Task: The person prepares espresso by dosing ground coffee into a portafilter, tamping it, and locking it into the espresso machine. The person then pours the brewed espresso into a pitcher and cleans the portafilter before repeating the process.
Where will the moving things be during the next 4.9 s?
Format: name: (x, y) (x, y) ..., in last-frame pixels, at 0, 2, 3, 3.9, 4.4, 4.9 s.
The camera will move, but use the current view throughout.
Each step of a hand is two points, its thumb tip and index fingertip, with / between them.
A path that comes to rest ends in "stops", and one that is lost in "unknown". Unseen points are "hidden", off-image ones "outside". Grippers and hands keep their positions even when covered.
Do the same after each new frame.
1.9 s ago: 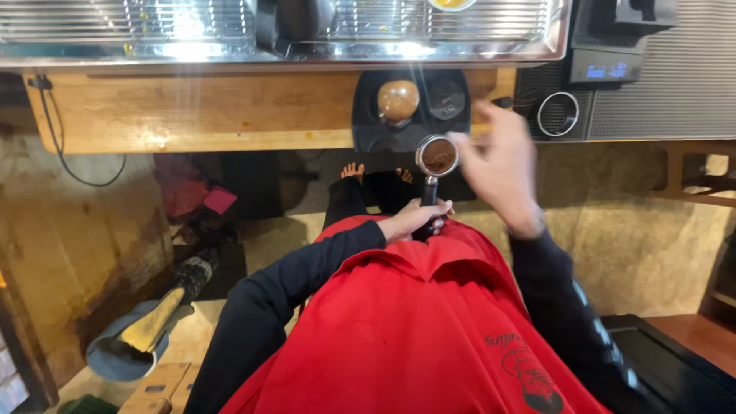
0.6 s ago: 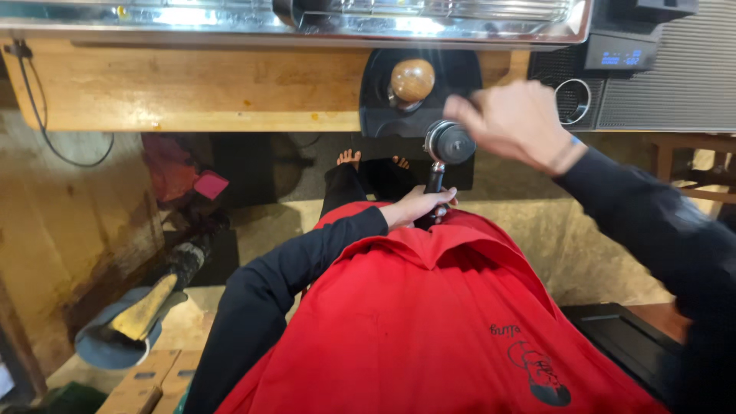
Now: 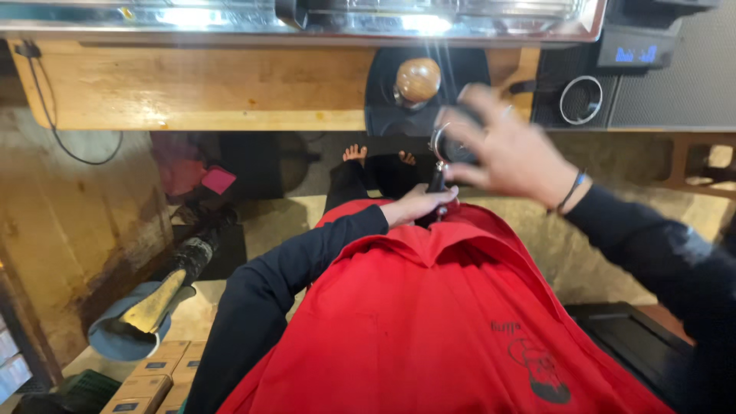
tamper with round wooden handle: (417, 82) hidden outside (452, 143) (456, 140) (410, 74)
round black coffee distributor: (458, 140) (463, 83) stops
left hand: (459, 189)/(455, 203) (484, 170)/(495, 182) (480, 175)/(487, 189) (468, 201)/(461, 209) (470, 207)/(463, 213) (463, 189)/(461, 206)

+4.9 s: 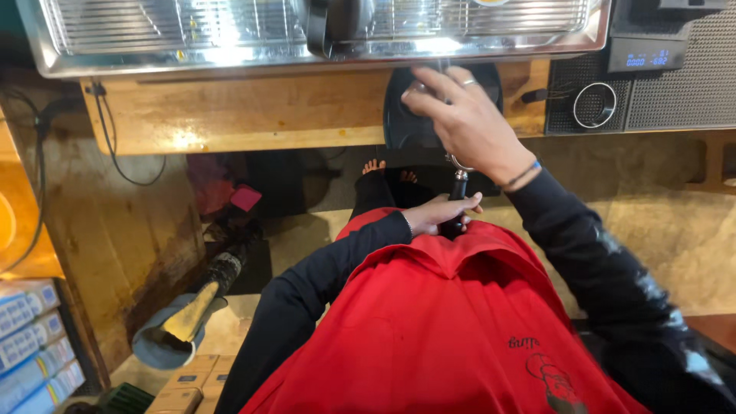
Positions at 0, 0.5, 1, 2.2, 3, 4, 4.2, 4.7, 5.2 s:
portafilter with black handle: (461, 178) (460, 171) (430, 167) outside outside stops
dark espresso pitcher with handle: (339, 17) (339, 17) (339, 17) (339, 17) outside outside outside stops
small metal measuring cup: outside outside outside outside outside outside outside outside (276, 65)
left hand: (481, 195)/(480, 212) (441, 199)/(432, 194) (473, 206)/(482, 162) (295, 79)/(247, 31) (303, 42)/(307, 27) (424, 45)/(435, 64) (427, 31)/(437, 62) (353, 81)/(362, 65) outside
right hand: (446, 112)/(414, 98) (434, 188)/(437, 197) (412, 219)/(422, 227) outside outside outside outside (470, 12)/outside (287, 104)/(291, 32)

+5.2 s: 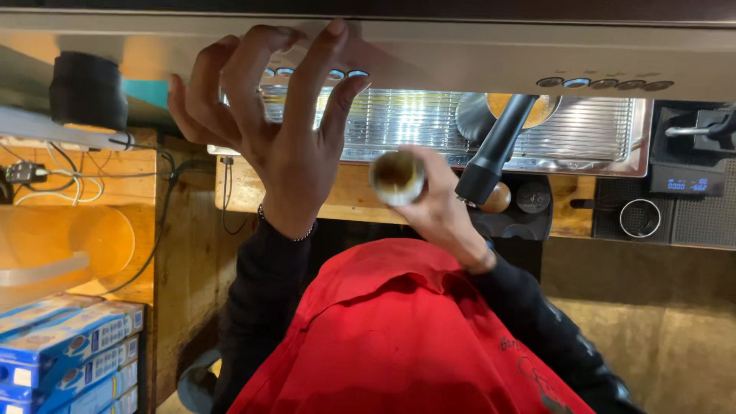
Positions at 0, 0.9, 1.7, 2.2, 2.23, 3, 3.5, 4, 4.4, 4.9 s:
small metal measuring cup: (398, 178) (404, 104) (400, 99) (400, 99) (400, 99) (400, 99) (394, 97) (353, 90) hidden hidden
left hand: (364, 71)/(337, 32) (352, 67)/(340, 33) (350, 63)/(338, 32) (353, 63)/(336, 31) (354, 64)/(335, 31) (351, 59)/(337, 32) (334, 63)/(337, 32) (230, 184)/(244, 181) (227, 286)/(258, 289) (304, 229)/(314, 229)
right hand: (386, 197)/(401, 150) (369, 172)/(398, 123) (359, 254)/(368, 261) (368, 232)/(369, 230) (367, 232)/(368, 230) (386, 223)/(388, 204) (399, 126)/(448, 107) (383, 116)/(407, 120) (381, 185)/(396, 131) (395, 161)/(407, 162)

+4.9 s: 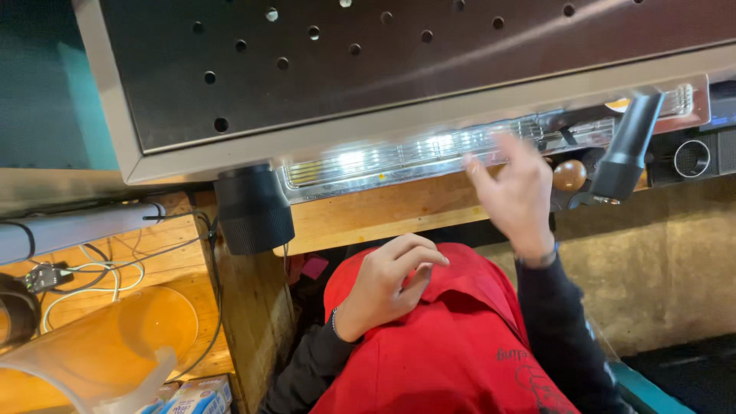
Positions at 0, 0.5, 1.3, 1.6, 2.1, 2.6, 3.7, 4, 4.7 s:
metal dosing ring: (691, 159) (691, 159) (691, 159) (691, 159) (691, 159) (691, 159) outside outside outside
left hand: (428, 266)/(446, 265) (412, 264)/(427, 263) (394, 268)/(409, 266) (402, 277)/(415, 268) (465, 285)/(472, 276) (642, 276)/(653, 276) outside outside outside
right hand: (470, 166)/(484, 164) (476, 122)/(490, 134) (375, 134)/(400, 113) (398, 159)/(398, 133) (500, 295)/(499, 304) (665, 336)/(648, 323) outside outside outside

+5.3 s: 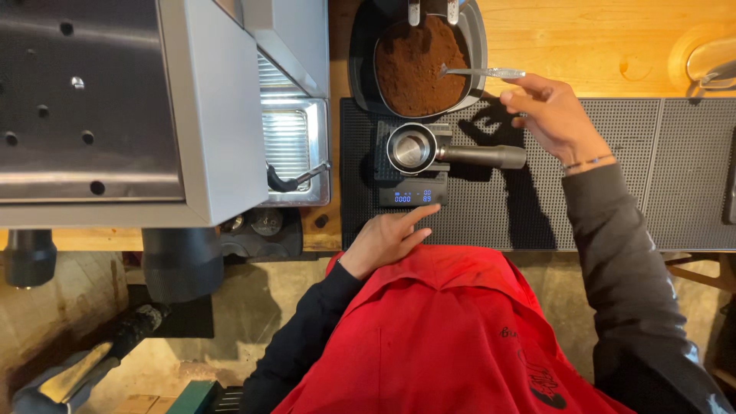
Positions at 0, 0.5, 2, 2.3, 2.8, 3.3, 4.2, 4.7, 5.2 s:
metal spoon: (481, 72) (465, 62) (469, 118) (437, 150) (484, 60) (497, 70) (482, 129) (484, 117) (488, 74)
left hand: (425, 233)/(436, 205) (389, 231)/(388, 237) (390, 231)/(378, 241) (389, 231)/(378, 241) (390, 229)/(379, 239) stops
right hand: (502, 99)/(503, 78) (488, 67)/(481, 64) (493, 108)/(488, 107) (462, 174)/(453, 167) (510, 58)/(505, 56) (518, 64)/(512, 67) (512, 124)/(504, 122) (521, 110)/(513, 107) (513, 70)/(507, 70)

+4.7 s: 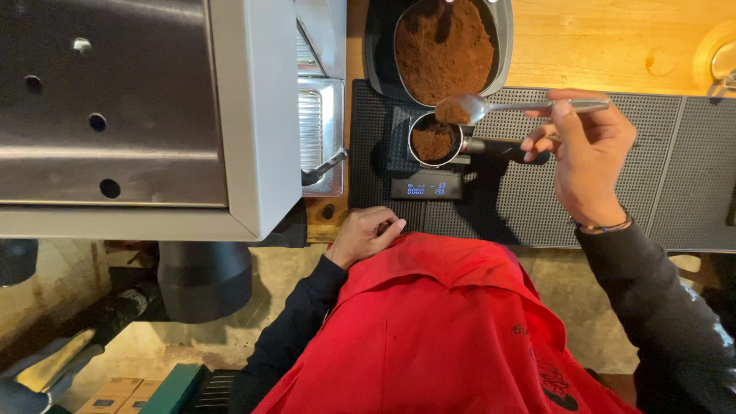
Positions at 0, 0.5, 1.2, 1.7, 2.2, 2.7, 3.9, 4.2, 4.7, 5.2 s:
portafilter with black handle: (469, 145) (469, 145) (469, 145) (469, 145) (467, 145) (440, 193) (282, 268) (293, 264) (279, 272) (281, 270)
metal dosing ring: (436, 138) (436, 138) (436, 138) (436, 138) (436, 138) (422, 159) (290, 241) (301, 238) (288, 245) (289, 242)
metal spoon: (520, 107) (528, 59) (502, 117) (497, 67) (491, 67) (491, 67) hidden hidden hidden hidden
small black coffee needle stirrer: (328, 212) (328, 212) (328, 212) (328, 212) (328, 212) (328, 212) (328, 212) (328, 212) (291, 273) (260, 252)
left hand: (402, 222)/(392, 230) (401, 222)/(393, 229) (402, 221)/(393, 229) (402, 222)/(393, 228) (400, 222)/(392, 229) (368, 278)/(359, 287) (288, 306)/(305, 279) (320, 292)/(324, 289) (311, 295)/(311, 299) (316, 295)/(310, 306)
right hand: (560, 100)/(550, 97) (554, 56)/(547, 55) (548, 121)/(538, 117) (525, 80)/(518, 96) (487, 184)/(498, 144) (452, 216)/(457, 195) (282, 271)/(284, 278) (316, 253)/(333, 243) (288, 279)/(290, 262) (265, 263)/(262, 262)

